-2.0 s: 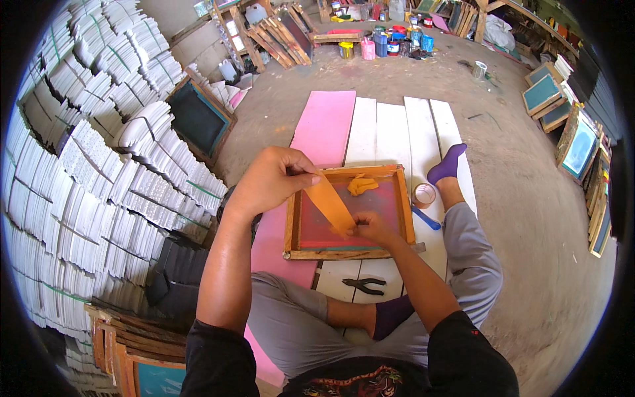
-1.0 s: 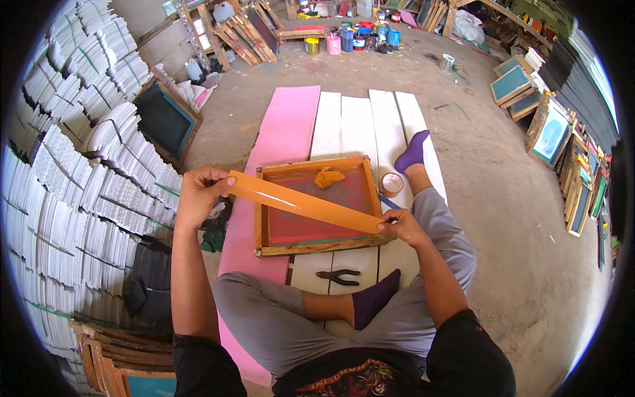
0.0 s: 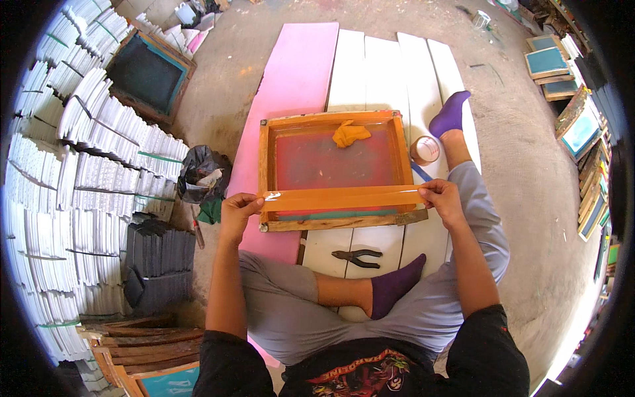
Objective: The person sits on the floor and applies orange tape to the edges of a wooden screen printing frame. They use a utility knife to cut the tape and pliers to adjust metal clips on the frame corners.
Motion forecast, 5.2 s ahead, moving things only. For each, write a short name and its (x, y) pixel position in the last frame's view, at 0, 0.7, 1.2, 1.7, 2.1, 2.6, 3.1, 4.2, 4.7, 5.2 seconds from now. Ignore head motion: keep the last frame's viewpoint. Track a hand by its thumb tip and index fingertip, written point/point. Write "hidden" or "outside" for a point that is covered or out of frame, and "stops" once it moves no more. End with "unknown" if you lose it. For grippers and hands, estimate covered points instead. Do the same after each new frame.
strip of orange tape: (341, 198) (335, 199) (328, 206) (273, 263) (267, 263) (269, 261) (270, 264) (266, 281) (276, 242) (324, 213)
left hand: (261, 199)/(260, 199) (262, 200)/(258, 200) (248, 205)/(245, 205) (220, 284)/(212, 276) (234, 294)/(227, 287) (240, 289)/(233, 281) (242, 291)/(235, 285) (238, 296)/(227, 289) (190, 253)/(180, 248) (237, 212)/(235, 209)
right hand: (421, 191)/(421, 189) (412, 195)/(413, 192) (408, 203)/(409, 200) (368, 220)/(368, 212) (332, 217)/(330, 213) (330, 216)/(327, 213) (313, 212)/(314, 205) (291, 282)/(286, 270) (362, 245)/(363, 237) (413, 209)/(412, 207)

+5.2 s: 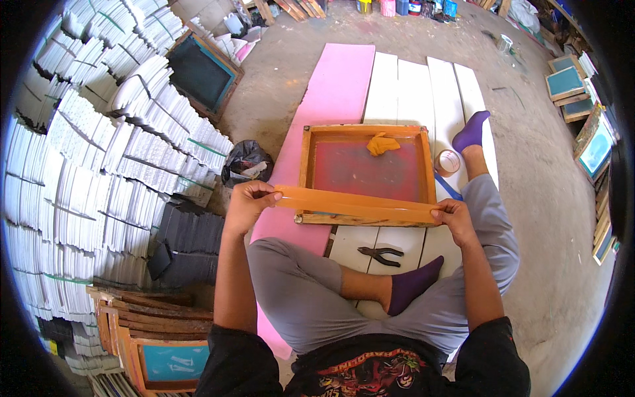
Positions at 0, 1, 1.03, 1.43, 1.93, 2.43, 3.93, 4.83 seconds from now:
strip of orange tape: (355, 205) (370, 204) (371, 204) (368, 201) (367, 204) (366, 204) (366, 215) (364, 220)
left hand: (279, 195)/(278, 193) (304, 199)/(301, 199) (304, 199)/(301, 199) (302, 199)/(299, 199) (300, 204)/(297, 202) (302, 202)/(297, 197) (305, 216)/(306, 215) (305, 219)/(303, 220)
right hand: (433, 212)/(433, 210) (435, 205)/(436, 204) (435, 205)/(436, 204) (436, 203)/(442, 198) (435, 207)/(437, 204) (433, 208)/(434, 205) (428, 216)/(428, 217) (427, 223)/(427, 224)

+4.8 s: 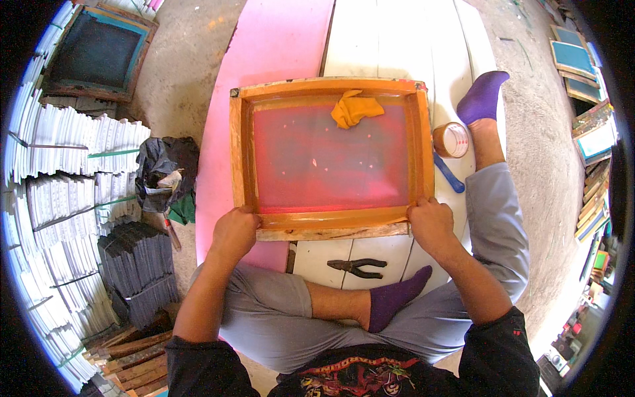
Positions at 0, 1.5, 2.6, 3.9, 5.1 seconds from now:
left hand: (255, 224)/(253, 224) (251, 225)/(251, 224) (254, 218)/(254, 217) (278, 212)/(266, 198) (282, 222)/(270, 203)
right hand: (417, 218)/(417, 216) (417, 216)/(419, 218) (415, 209)/(416, 208) (404, 195)/(413, 184) (389, 234)/(396, 208)

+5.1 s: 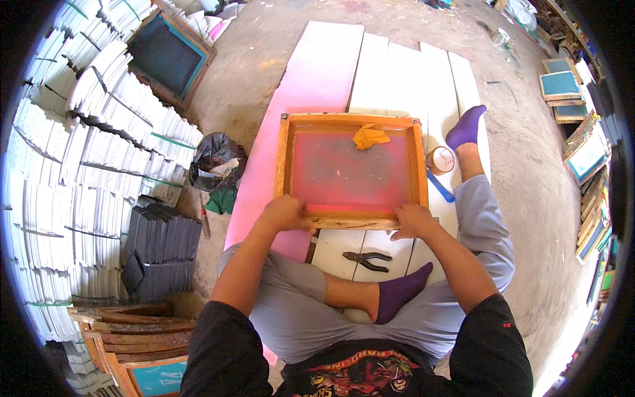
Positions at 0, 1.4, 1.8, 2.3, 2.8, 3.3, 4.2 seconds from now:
left hand: (307, 221)/(298, 206) (293, 180)/(284, 192) (292, 182)/(284, 192) (290, 180)/(281, 191) (286, 185)/(278, 188) (286, 186)/(274, 177) (285, 186)/(274, 176)
right hand: (394, 238)/(400, 218) (293, 240)/(297, 220) (292, 241)/(297, 220) (290, 240)/(299, 219) (332, 242)/(337, 221) (394, 240)/(401, 222) (410, 236)/(413, 224)

